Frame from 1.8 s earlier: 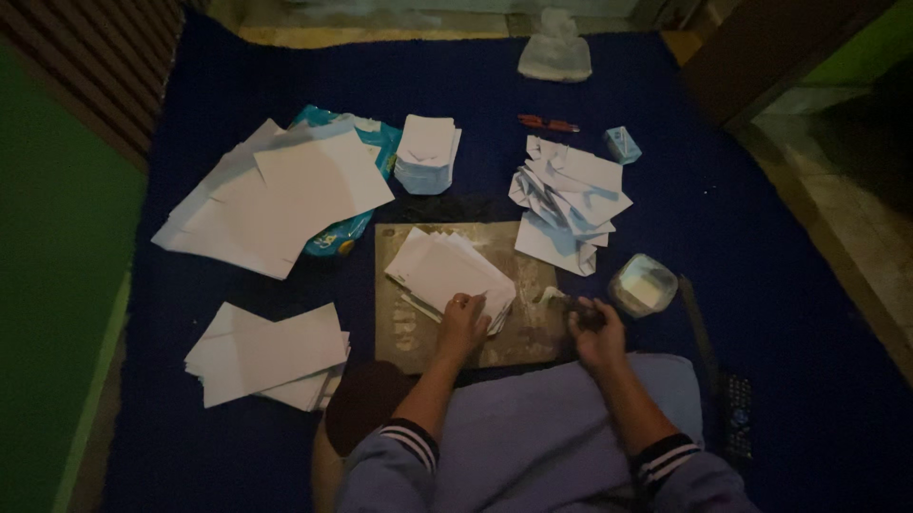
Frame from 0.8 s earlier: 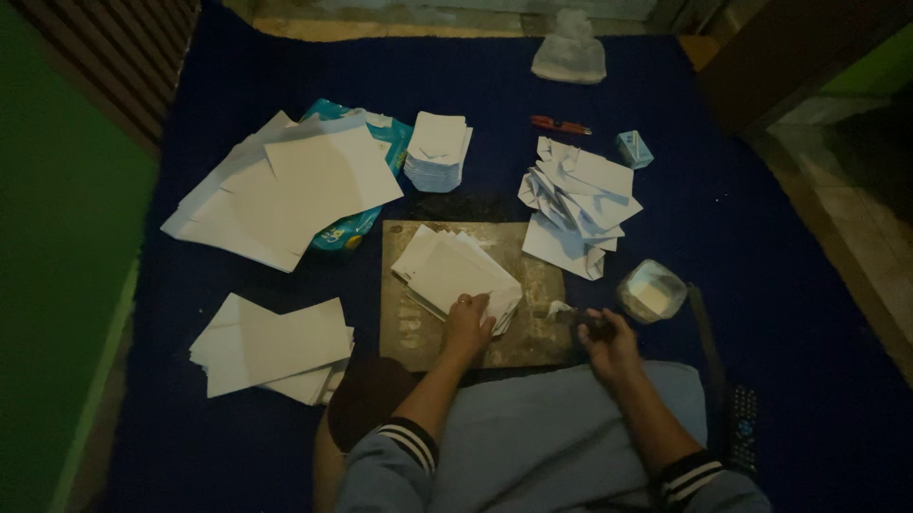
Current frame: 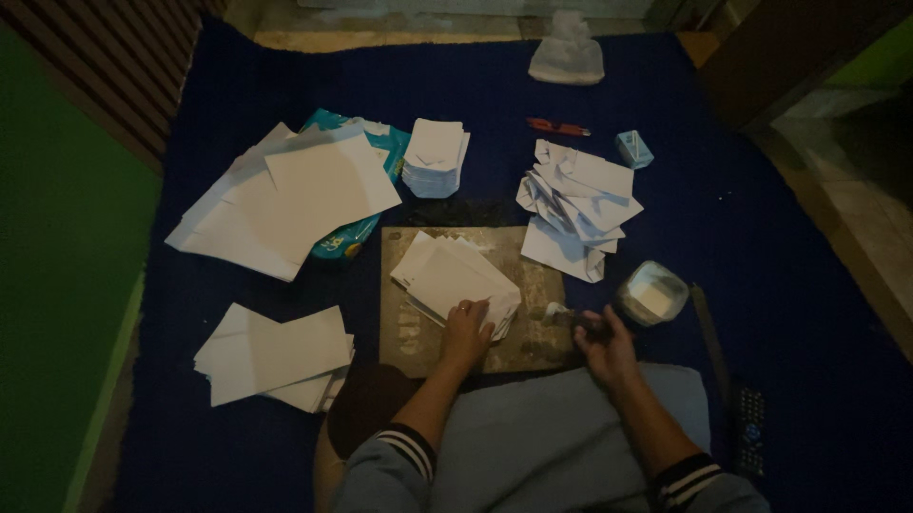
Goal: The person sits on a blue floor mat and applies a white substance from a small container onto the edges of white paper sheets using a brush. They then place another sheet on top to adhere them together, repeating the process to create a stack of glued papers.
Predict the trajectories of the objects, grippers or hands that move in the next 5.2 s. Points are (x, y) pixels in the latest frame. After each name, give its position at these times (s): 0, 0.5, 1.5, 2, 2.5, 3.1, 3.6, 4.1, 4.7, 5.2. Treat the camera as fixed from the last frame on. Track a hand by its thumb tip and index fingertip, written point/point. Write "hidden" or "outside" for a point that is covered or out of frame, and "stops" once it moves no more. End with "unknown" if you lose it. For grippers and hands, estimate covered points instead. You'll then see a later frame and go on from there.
wooden-handled glue brush: (578, 318) (577, 318) (523, 321) (518, 325) (613, 310) (600, 297) (586, 291) (617, 284) (684, 268) (673, 278)
left hand: (490, 327)/(485, 302) (491, 327)/(485, 302) (496, 334)/(487, 308) (496, 335)/(489, 308) (497, 336)/(491, 312) (512, 347)/(491, 316) (505, 352)/(490, 322) (509, 349)/(492, 318) (504, 353)/(491, 323) (503, 342)/(494, 322)
right hand: (610, 308)/(594, 313) (611, 308)/(597, 312) (551, 319)/(539, 320) (531, 323)/(526, 323) (655, 311)/(642, 309) (619, 284)/(610, 288) (615, 288)/(607, 290) (651, 286)/(626, 281) (710, 288)/(701, 280) (705, 286)/(688, 290)

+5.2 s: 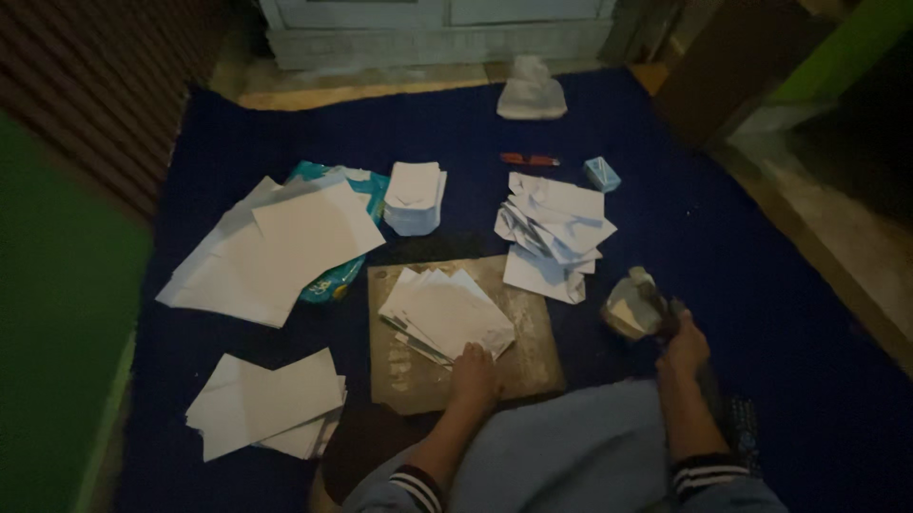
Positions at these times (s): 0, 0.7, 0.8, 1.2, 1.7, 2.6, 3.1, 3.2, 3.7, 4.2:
stack of folded white paper bags: (445, 315) (445, 315) (446, 307) (449, 312) (446, 315) (441, 314) (441, 319) (438, 323) (436, 318) (457, 348)
left hand: (496, 377)/(486, 358) (492, 377)/(483, 343) (491, 378)/(484, 345) (500, 382)/(488, 341) (499, 383)/(487, 341) (496, 377)/(484, 340) (490, 390)/(478, 351) (490, 395)/(478, 352) (492, 391)/(480, 351) (519, 381)/(500, 338)
right hand: (686, 305)/(671, 310) (485, 339)/(500, 301) (481, 338)/(500, 301) (494, 317)/(507, 320) (491, 312)/(513, 322) (481, 331)/(483, 320) (481, 337)/(486, 321) (482, 342)/(486, 325) (485, 343)/(492, 334) (518, 375)/(522, 344)

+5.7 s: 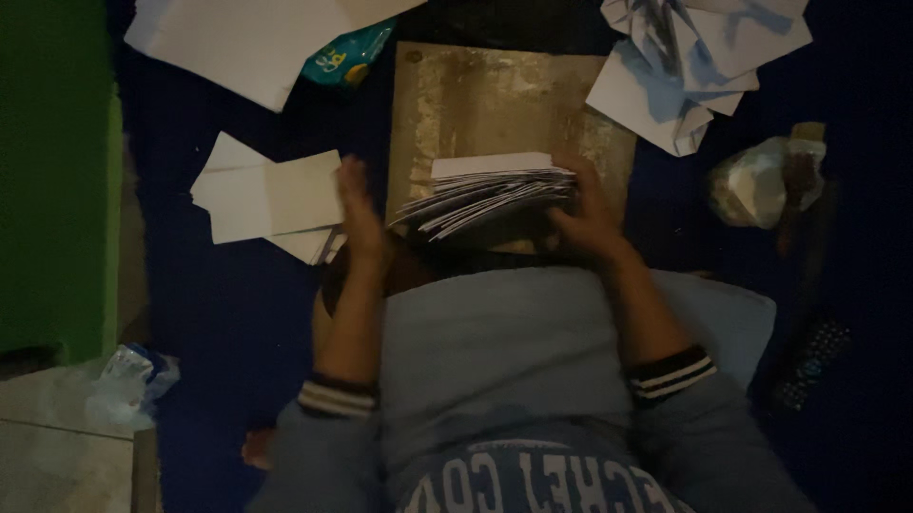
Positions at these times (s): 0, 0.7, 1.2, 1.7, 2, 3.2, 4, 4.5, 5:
stack of folded white paper bags: (488, 197) (505, 176) (503, 173) (502, 176) (498, 173) (504, 186) (497, 192) (490, 191) (475, 204)
left hand: (352, 178)/(347, 158) (503, 212)/(485, 174) (520, 204)/(517, 161) (513, 204)/(528, 168) (513, 206)/(525, 184) (526, 205)/(537, 192) (535, 233)/(543, 149) (532, 219)/(536, 159) (525, 206)/(545, 188)
right hand: (551, 214)/(556, 162) (549, 210)/(558, 162) (562, 185)/(557, 161) (564, 170)/(553, 152) (565, 163)/(555, 148) (561, 173)/(552, 158) (604, 173)/(585, 150) (589, 170)/(564, 144) (556, 231)/(553, 180)

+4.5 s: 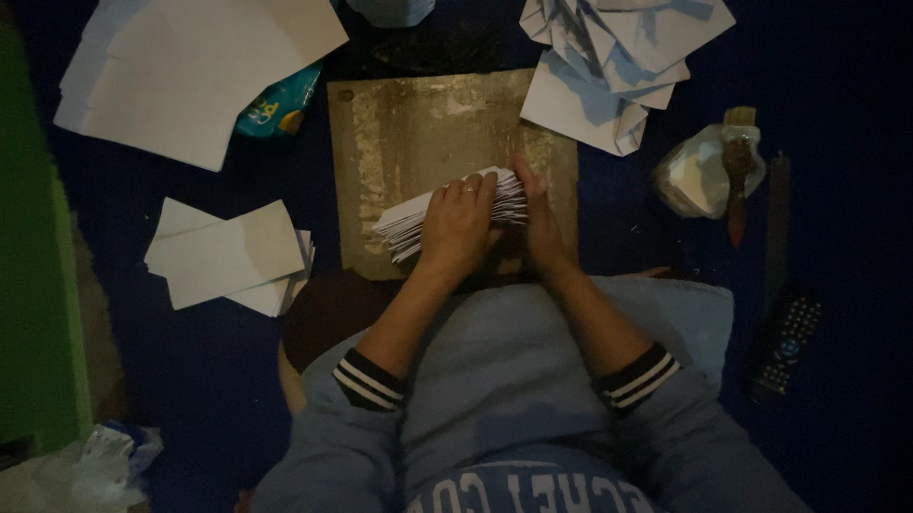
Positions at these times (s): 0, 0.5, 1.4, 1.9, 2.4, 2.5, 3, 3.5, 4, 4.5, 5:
stack of folded white paper bags: (451, 212) (432, 230) (402, 361) (418, 347) (419, 339) (424, 346) (401, 370) (400, 369) (380, 370) (412, 357) (415, 349)
left hand: (497, 234)/(490, 176) (477, 227)/(494, 208) (376, 350)/(382, 338) (392, 329)/(395, 321) (403, 317)/(406, 318) (414, 324)/(417, 323) (394, 355)/(395, 343) (396, 377)/(402, 367) (384, 381)/(388, 342) (408, 351)/(410, 328) (410, 340)/(418, 316)
right hand: (541, 181)/(518, 156) (519, 243)/(506, 195) (422, 389)/(404, 368) (432, 384)/(413, 360) (422, 372)/(402, 349) (426, 373)/(403, 351) (426, 352)/(386, 342) (444, 395)/(414, 371) (392, 400)/(379, 318) (443, 395)/(429, 327) (442, 401)/(424, 356)

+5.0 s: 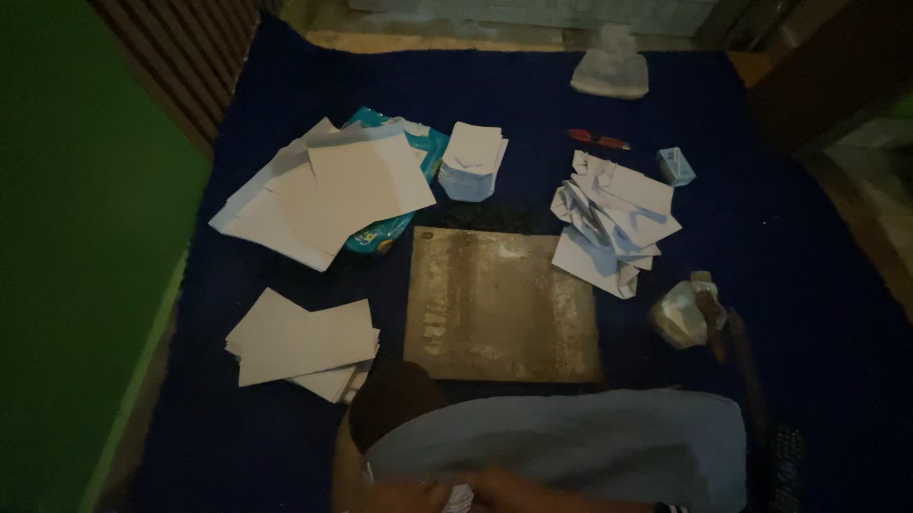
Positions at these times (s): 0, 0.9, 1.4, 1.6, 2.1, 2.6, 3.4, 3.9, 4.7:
stack of folded white paper bags: (455, 499) (450, 511) (529, 355) (531, 360) (520, 361) (516, 365) (513, 340) (521, 327) (541, 198)
left hand: (439, 503)/(448, 476) outside/(394, 476) (535, 363)/(526, 347) (535, 360)/(545, 365) (512, 355)/(527, 356) (508, 338)/(502, 326) (487, 312)/(492, 298) (467, 304)/(492, 300) (477, 299)/(485, 298)
right hand: outside/(477, 488) outside/(486, 509) (559, 378)/(536, 376) (557, 379)/(530, 382) (543, 385)/(522, 388) (517, 384)/(499, 387) (534, 358)/(526, 360) (533, 352)/(530, 344) (538, 203)/(542, 203)

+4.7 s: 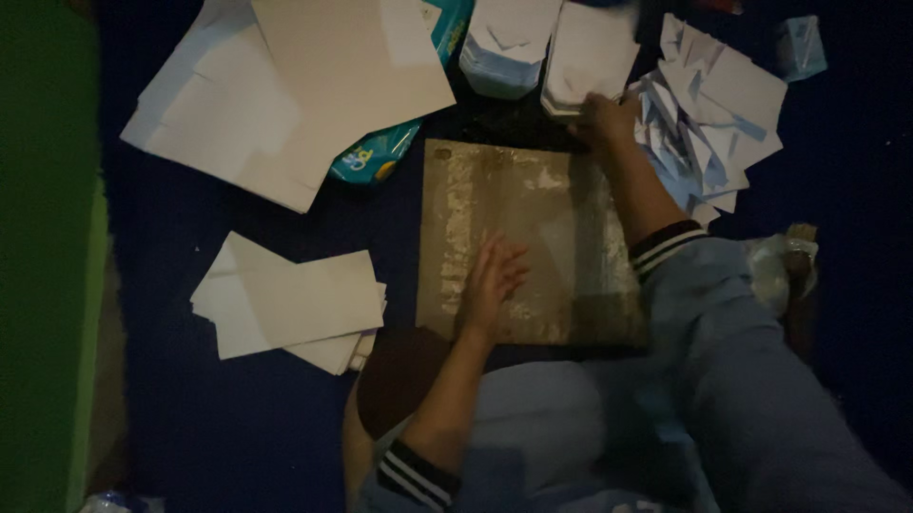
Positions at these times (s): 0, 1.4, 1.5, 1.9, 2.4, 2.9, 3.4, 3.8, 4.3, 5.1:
loose pile of folded paper bags: (702, 131) (702, 131) (702, 131) (702, 131) (702, 131) (693, 146) (678, 159) (661, 190) stops
small bunch of folded paper bags: (730, 71) (730, 71) (730, 71) (730, 71) (730, 71) (730, 71) (730, 71) (730, 71) (715, 88) (532, 254)
left hand: (495, 245)/(503, 232) (517, 258)/(501, 238) (516, 258)/(503, 238) (513, 256)/(503, 237) (513, 260)/(502, 241) (512, 262)/(501, 247) (519, 257)/(505, 243) (514, 266)/(502, 248) (512, 266)/(502, 254) (489, 249)/(454, 233)
right hand: (593, 83)/(596, 81) outside outside (661, 293)/(664, 267) (652, 219)/(712, 166) (615, 153)/(669, 90) (655, 195)/(668, 143) (667, 115)/(686, 87) (633, 95)/(659, 73) (703, 299)/(702, 296)

